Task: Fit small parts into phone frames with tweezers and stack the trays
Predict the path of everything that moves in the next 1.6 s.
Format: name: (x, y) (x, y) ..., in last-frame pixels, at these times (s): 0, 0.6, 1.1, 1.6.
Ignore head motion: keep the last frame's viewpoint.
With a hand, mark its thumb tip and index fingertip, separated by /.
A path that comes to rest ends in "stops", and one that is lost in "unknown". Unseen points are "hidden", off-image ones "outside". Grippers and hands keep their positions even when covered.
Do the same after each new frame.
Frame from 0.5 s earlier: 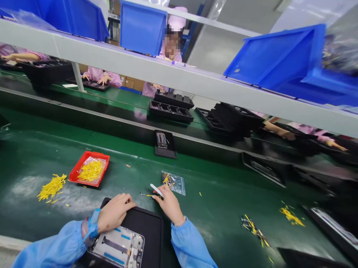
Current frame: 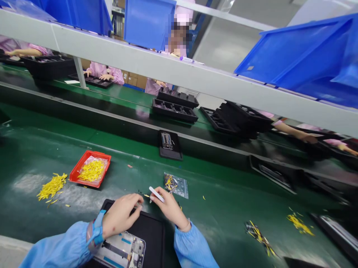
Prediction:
white tweezers: (156, 194) (162, 194) (139, 199) (135, 193)
small yellow-tabbed strip: (148, 197) (149, 196) (139, 189) hidden
left hand: (137, 206)/(143, 203) (137, 197)/(144, 188) (129, 201)/(132, 203) (95, 173)/(96, 177)
right hand: (151, 197)/(151, 199) (151, 196)/(149, 199) (140, 202)/(131, 201) (134, 195)/(127, 195)

